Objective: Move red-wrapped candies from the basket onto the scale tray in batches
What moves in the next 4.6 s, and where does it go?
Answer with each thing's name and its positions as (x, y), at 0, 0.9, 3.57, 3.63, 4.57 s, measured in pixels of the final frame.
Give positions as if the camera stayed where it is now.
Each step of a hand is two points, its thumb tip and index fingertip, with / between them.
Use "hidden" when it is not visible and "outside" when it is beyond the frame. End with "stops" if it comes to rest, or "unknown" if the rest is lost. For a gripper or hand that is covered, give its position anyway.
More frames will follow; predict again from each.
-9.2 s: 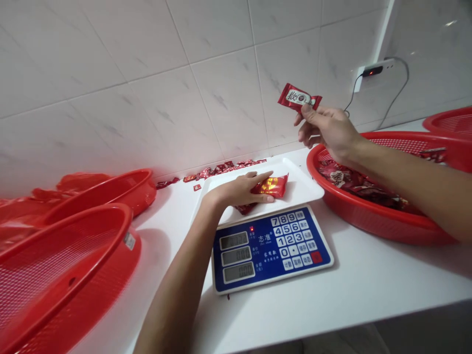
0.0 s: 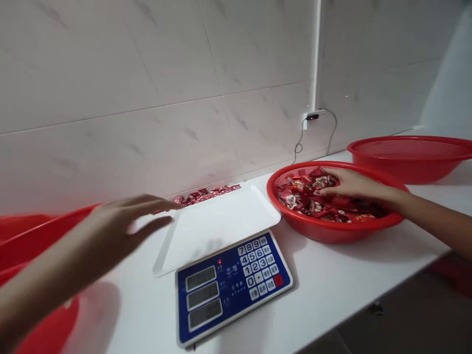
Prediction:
dark red candy with cream label: hidden (202, 202) (162, 193) (165, 193) (205, 207)
dark red patterned candy: hidden (229, 187) (322, 297) (330, 300) (273, 164)
small bright red candy: hidden (212, 237) (190, 198) (192, 199) (240, 223)
right hand: (317, 190)/(310, 172) (216, 205)/(215, 203) (299, 279)/(278, 276) (301, 279)/(279, 276) (226, 161)/(227, 163)

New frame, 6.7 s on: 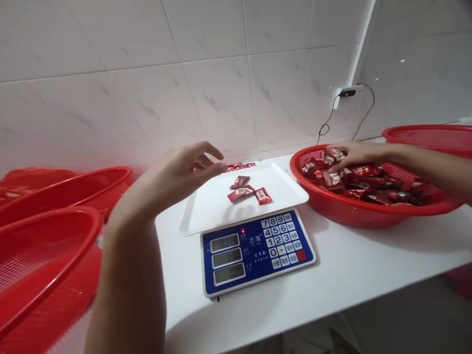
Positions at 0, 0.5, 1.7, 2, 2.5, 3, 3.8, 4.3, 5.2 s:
handful of red candies: (333, 160) (306, 129) (271, 137) (271, 140) (270, 142) (267, 150) (278, 135) (276, 129) (345, 125)
dark maroon candy: hidden hidden (217, 162) (222, 163) (237, 182) hidden hidden hidden hidden
red candy with round logo: hidden hidden hidden hidden hidden (246, 159) (236, 157) (235, 143) hidden
left hand: (229, 167)/(223, 165) (242, 147)/(234, 143) (224, 155)/(217, 142) (228, 154)/(223, 142) (239, 174)/(237, 162) (259, 157)/(249, 151) (225, 158)/(228, 167) (225, 144)/(228, 151) (202, 217)/(202, 210)
right hand: (325, 170)/(321, 161) (281, 135)/(285, 125) (258, 127)/(256, 123) (259, 130)/(259, 129) (258, 134)/(263, 128) (250, 144)/(255, 135) (263, 143)/(268, 128) (256, 134)/(261, 127) (334, 150)/(336, 126)

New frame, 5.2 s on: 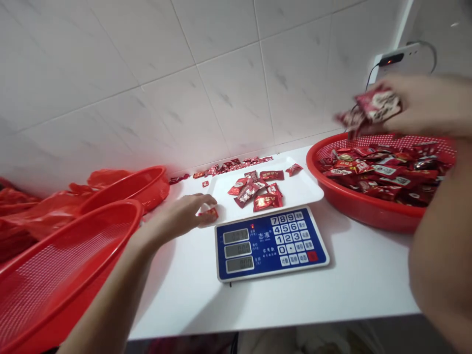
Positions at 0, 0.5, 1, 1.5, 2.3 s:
small red candy with yellow lettering: (209, 213) (293, 99) (295, 107) (323, 91) (387, 57)
left hand: (214, 213)/(215, 206) (285, 88)/(281, 72) unknown
right hand: (357, 140)/(358, 111) (284, 70)/(263, 86) (269, 112)/(260, 105) (310, 85)/(289, 86) (373, 42)/(343, 58)

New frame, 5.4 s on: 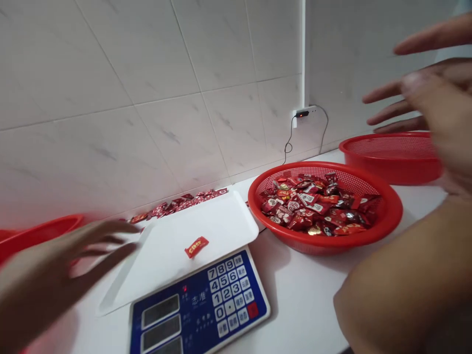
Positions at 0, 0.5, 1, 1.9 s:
small bunch of dark red candies: hidden (291, 199) (194, 224) hidden

